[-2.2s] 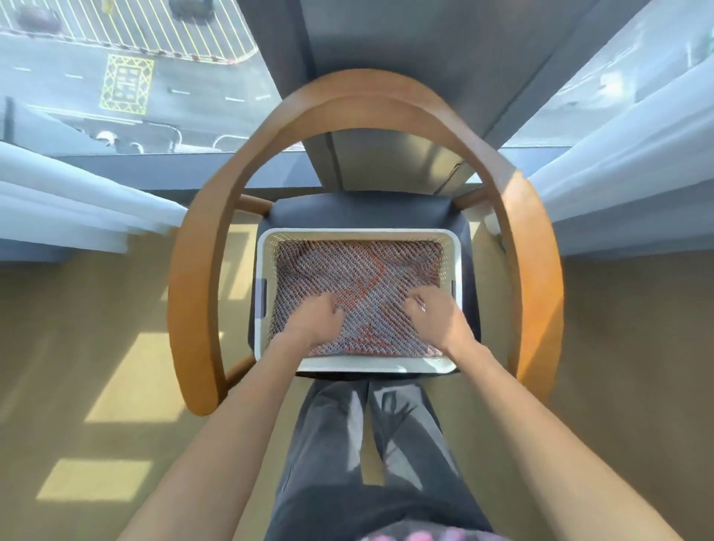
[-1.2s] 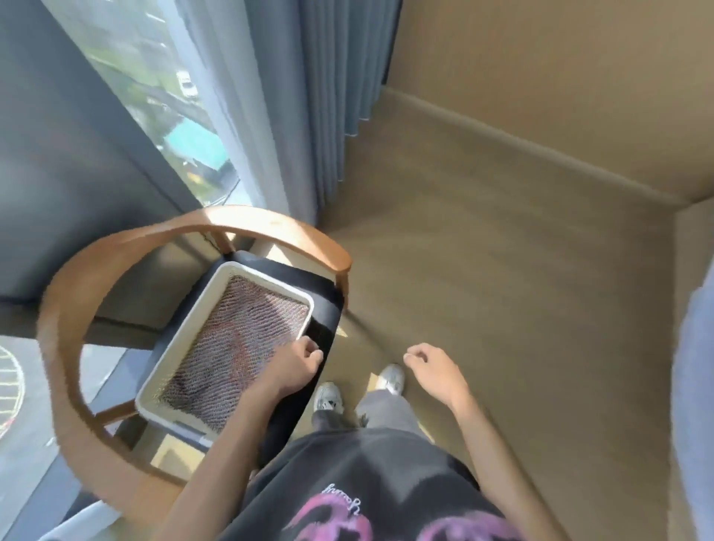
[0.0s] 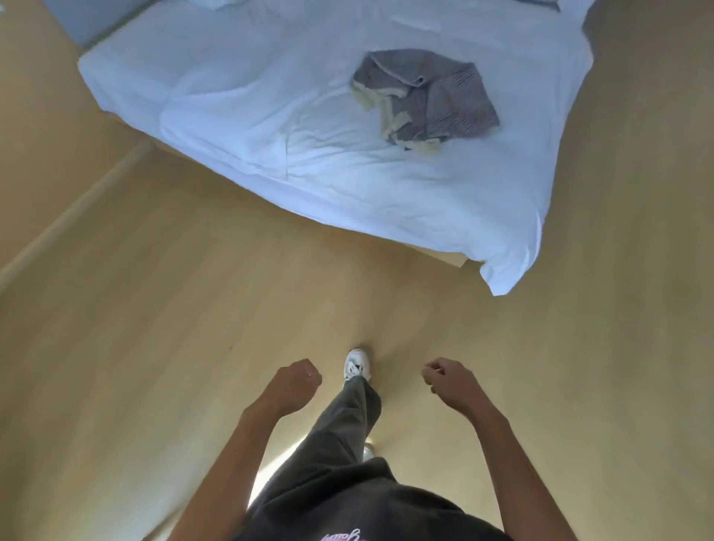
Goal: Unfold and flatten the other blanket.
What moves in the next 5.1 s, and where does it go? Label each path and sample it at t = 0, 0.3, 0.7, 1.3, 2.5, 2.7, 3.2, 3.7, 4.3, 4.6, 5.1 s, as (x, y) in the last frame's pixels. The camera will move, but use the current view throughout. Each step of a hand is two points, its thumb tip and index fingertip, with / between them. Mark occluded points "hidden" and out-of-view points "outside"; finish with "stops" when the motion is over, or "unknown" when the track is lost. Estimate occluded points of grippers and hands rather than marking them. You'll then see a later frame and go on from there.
patterned knit blanket with tassels: (424, 98) (424, 98) (424, 98) (424, 98) (424, 98) (424, 98) (424, 98) (430, 101) (436, 90) (448, 92) (463, 91)
left hand: (316, 374)/(318, 377) (382, 281)/(384, 287) (454, 215)/(460, 218) (563, 162)/(570, 165) (529, 105)/(531, 106) (520, 102)/(522, 103) (434, 122)/(425, 130) (414, 136)/(408, 142) (484, 56)/(480, 60) (483, 68)/(470, 73) (506, 52)/(493, 56)
right hand: (422, 372)/(420, 376) (476, 292)/(472, 297) (545, 229)/(541, 236) (651, 152)/(644, 161) (533, 57)/(534, 62) (511, 59)/(513, 66) (446, 91)/(434, 95) (446, 110)/(437, 113) (466, 53)/(463, 57) (493, 34)/(486, 36) (521, 23)/(516, 26)

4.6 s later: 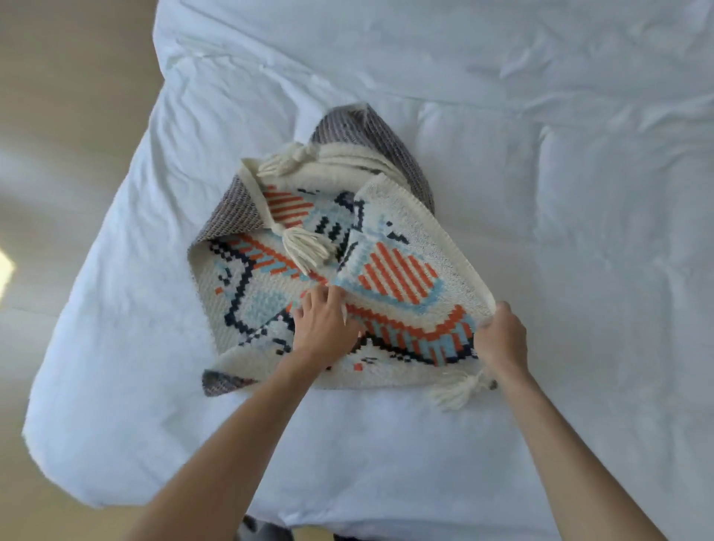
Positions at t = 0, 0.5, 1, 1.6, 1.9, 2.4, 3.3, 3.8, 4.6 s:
patterned knit blanket with tassels: (340, 268) (378, 301) (369, 297) (407, 300) (460, 296) (488, 306) (458, 304) (470, 302) (468, 278)
left hand: (351, 315)/(344, 291) (464, 371)/(462, 344) (456, 386)/(465, 366) (517, 261)/(525, 276) (633, 248)/(622, 243) (635, 284)/(634, 270) (516, 307)/(518, 284) (557, 208)/(559, 190) (594, 249)/(608, 228)
right hand: (492, 325)/(494, 311) (608, 402)/(605, 392) (556, 416)/(567, 388) (597, 417)/(595, 411) (666, 428)/(667, 427) (669, 408)/(677, 392) (630, 268)/(624, 265) (657, 231)/(664, 214) (641, 317)/(651, 295)

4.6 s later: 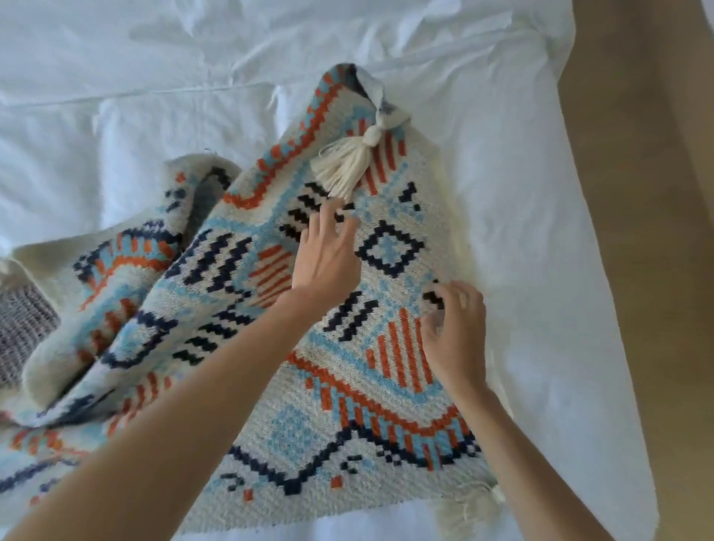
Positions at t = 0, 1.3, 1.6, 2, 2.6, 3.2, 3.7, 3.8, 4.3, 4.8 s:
patterned knit blanket with tassels: (229, 323) (253, 326) (254, 342) (238, 358) (232, 364) (207, 388) (194, 393) (186, 396) (191, 387) (213, 397)
left hand: (342, 248)/(356, 213) outside outside/(141, 536) outside outside outside outside outside outside outside
right hand: (429, 313)/(433, 282) outside outside (120, 540)/(103, 517) outside outside outside outside outside outside

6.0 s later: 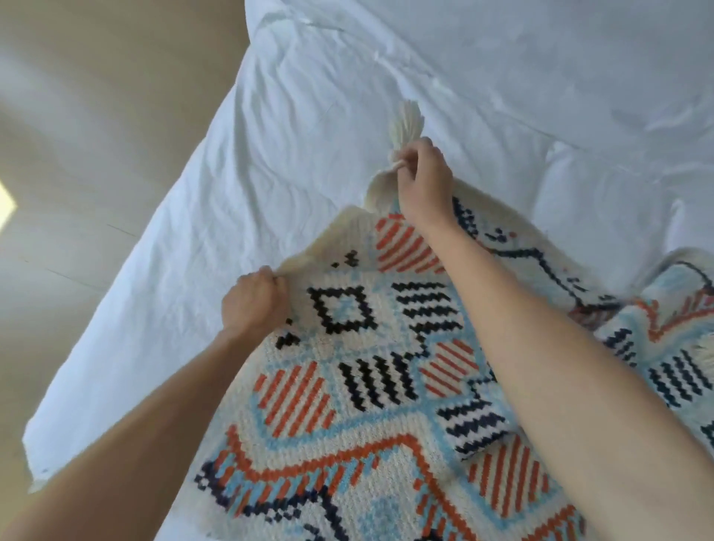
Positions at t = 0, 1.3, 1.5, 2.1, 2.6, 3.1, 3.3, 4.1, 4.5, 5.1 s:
patterned knit blanket with tassels: (480, 374) (486, 289) (509, 350) (509, 350) (556, 370) (511, 360) (503, 360) (540, 368) (612, 352) (585, 371)
left hand: (272, 273)/(269, 290) (249, 206)/(248, 216) (260, 234)/(256, 206) (445, 294)/(442, 269) (589, 284)/(591, 251) (566, 230)/(568, 222) (538, 241)/(546, 222) (637, 257)/(653, 228) (649, 285)/(655, 258) (706, 388)/outside
right hand: (408, 163)/(401, 160) (309, 157)/(306, 130) (350, 214)/(351, 188) (567, 331)/(564, 313) outside (675, 295)/(670, 268) (677, 295)/(672, 273) outside outside outside

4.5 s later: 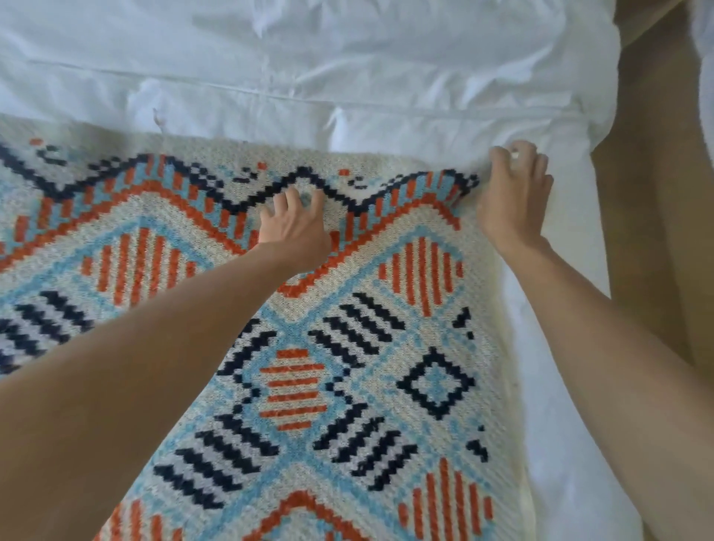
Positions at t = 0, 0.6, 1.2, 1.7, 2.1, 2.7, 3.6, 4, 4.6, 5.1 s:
patterned knit blanket with tassels: (184, 357) (154, 399) (171, 443) (103, 504) outside outside outside outside outside outside
left hand: (316, 231)/(318, 194) (398, 337)/(407, 297) outside/(451, 500) outside/(407, 527) (131, 514)/(136, 517) outside outside outside outside unknown
right hand: (503, 190)/(498, 156) (493, 401)/(501, 369) outside outside outside outside outside outside outside unknown

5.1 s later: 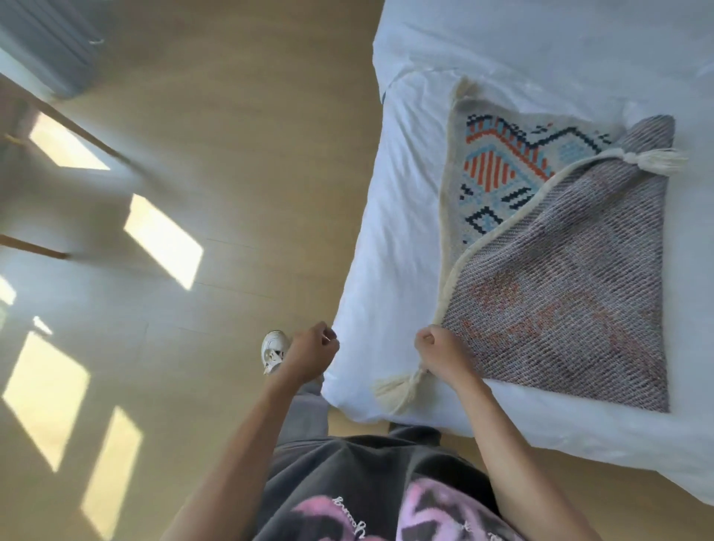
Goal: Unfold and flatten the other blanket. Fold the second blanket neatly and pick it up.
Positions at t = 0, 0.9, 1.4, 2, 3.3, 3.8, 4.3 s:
patterned knit blanket with tassels: (558, 257) (558, 257) (558, 257) (558, 257) (546, 249) (547, 242) (548, 240)
left hand: (331, 340)/(333, 340) (237, 194)/(238, 200) (342, 90)/(342, 97) (507, 81)/(501, 77) (486, 115)/(490, 118) (458, 93)/(463, 97) (447, 92)/(458, 104)
right hand: (421, 334)/(415, 337) (320, 220)/(320, 226) (424, 134)/(417, 140) (506, 147)/(495, 143) (462, 203)/(472, 199) (447, 203)/(457, 198) (449, 201)/(458, 193)

